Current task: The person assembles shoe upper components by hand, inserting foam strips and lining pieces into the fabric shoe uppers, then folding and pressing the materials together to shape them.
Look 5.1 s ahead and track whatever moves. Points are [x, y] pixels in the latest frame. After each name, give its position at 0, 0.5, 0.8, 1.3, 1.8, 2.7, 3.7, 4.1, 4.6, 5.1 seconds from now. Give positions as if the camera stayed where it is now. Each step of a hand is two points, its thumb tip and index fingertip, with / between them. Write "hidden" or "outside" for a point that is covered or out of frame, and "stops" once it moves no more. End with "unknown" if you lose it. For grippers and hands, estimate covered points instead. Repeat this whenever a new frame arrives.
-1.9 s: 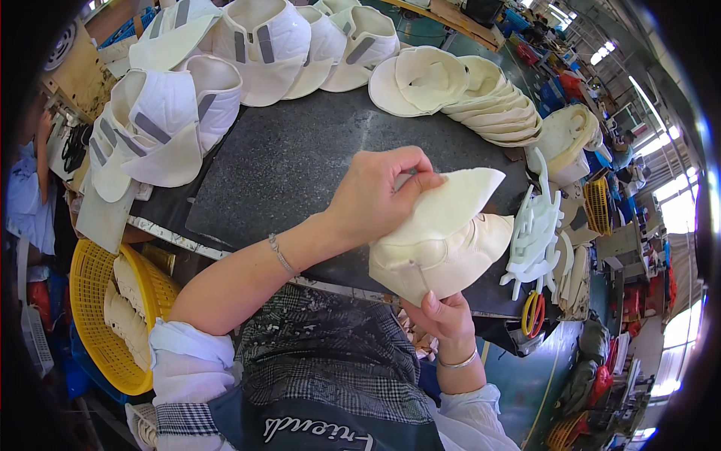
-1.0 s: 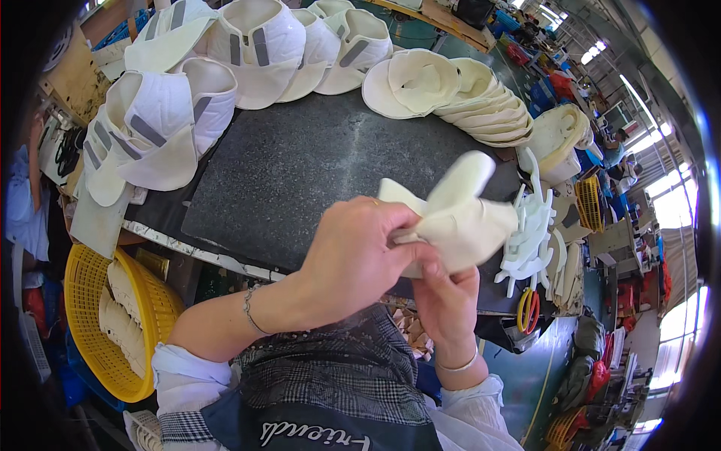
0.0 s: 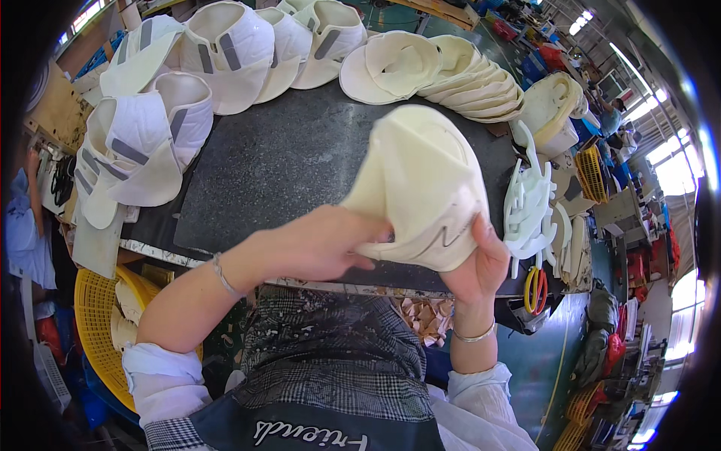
cream fabric shoe upper with lining: [419, 189] [429, 194] [435, 204] [451, 191] [456, 213] [468, 202] [363, 217] [347, 221] [349, 191] [351, 200]
left hand: [373, 280]/[387, 249] [401, 186]/[413, 180] [404, 219]/[424, 203] [403, 212]/[401, 193] [405, 263]/[420, 244] [419, 234]/[414, 221] [354, 219]/[374, 194] [296, 202]/[314, 189] [314, 232]/[330, 215] [345, 201]/[351, 179]
right hand: [485, 220]/[453, 178] [458, 237]/[434, 197] [475, 242]/[452, 198] [486, 213]/[465, 177] [496, 210]/[477, 176] [450, 225]/[479, 184] [428, 254]/[412, 243] [383, 267]/[390, 230] [360, 263]/[360, 209] [370, 195]/[372, 209]

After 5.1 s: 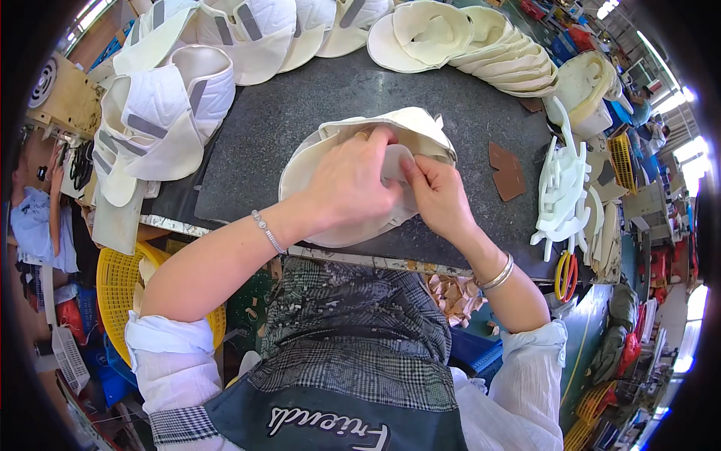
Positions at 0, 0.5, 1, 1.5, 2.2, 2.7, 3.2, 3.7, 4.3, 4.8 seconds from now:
cream fabric shoe upper with lining: [383, 169] [379, 176] [382, 179] [381, 178] [375, 180] [434, 166] [428, 204] [422, 139] [436, 194] [422, 218]
left hand: [376, 169]/[384, 148] [369, 187]/[388, 162] [368, 185]/[387, 164] [343, 207]/[371, 197] [343, 246]/[362, 218] [404, 223]/[396, 183] [406, 280]/[422, 241] [416, 172]/[424, 130] [409, 128]/[391, 119] [417, 133]/[398, 131]
right hand: [403, 165]/[405, 179] [416, 208]/[404, 178] [433, 199]/[409, 178] [439, 181]/[439, 217] [403, 243]/[414, 166] [462, 174]/[435, 152] [468, 144]/[441, 137] [414, 238]/[420, 188] [474, 219]/[462, 167] [466, 242]/[441, 185]

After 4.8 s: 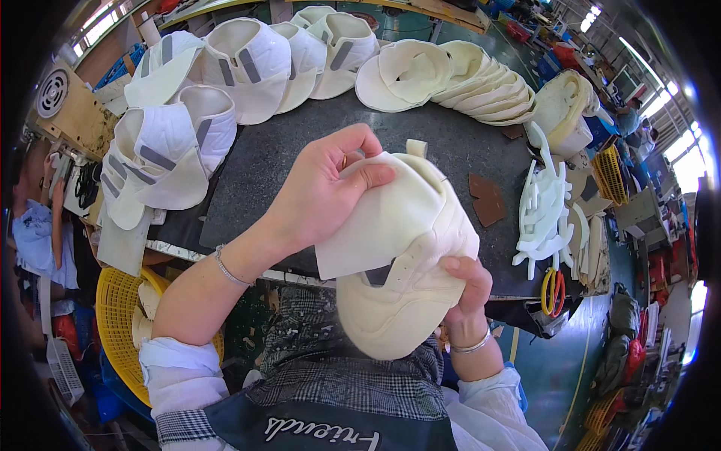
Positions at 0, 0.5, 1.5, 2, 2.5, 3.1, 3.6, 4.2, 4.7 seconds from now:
cream fabric shoe upper with lining: [402, 246] [416, 225] [382, 203] [345, 203] [335, 190] [373, 157] [375, 185] stops
left hand: [394, 172]/[378, 171] [394, 209]/[392, 173] [369, 209]/[380, 194] [335, 233]/[339, 221] [326, 229]/[326, 223] [381, 182]/[388, 169] [331, 229]/[354, 182] [343, 208]/[361, 196] [345, 212]/[361, 180]
right hand: [443, 265]/[421, 217] [445, 238]/[423, 198] [430, 232]/[432, 203] [381, 235]/[377, 214] [365, 231]/[365, 225] [388, 199]/[395, 192] [407, 239]/[400, 214] [394, 209]/[393, 187] [397, 210]/[389, 191]

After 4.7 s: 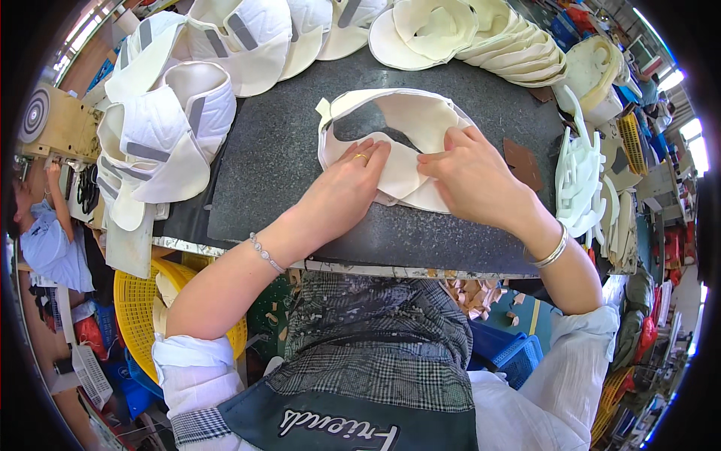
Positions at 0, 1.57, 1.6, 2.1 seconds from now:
cream fabric shoe upper with lining: [400, 154] [379, 145] [374, 143] [393, 157]
left hand: [369, 185]/[386, 148] [312, 181]/[341, 151] [311, 178]/[339, 148] [392, 177]/[395, 130]
right hand: [429, 181]/[419, 160] [421, 219]/[410, 208] [424, 210]/[414, 199] [442, 233]/[447, 207]

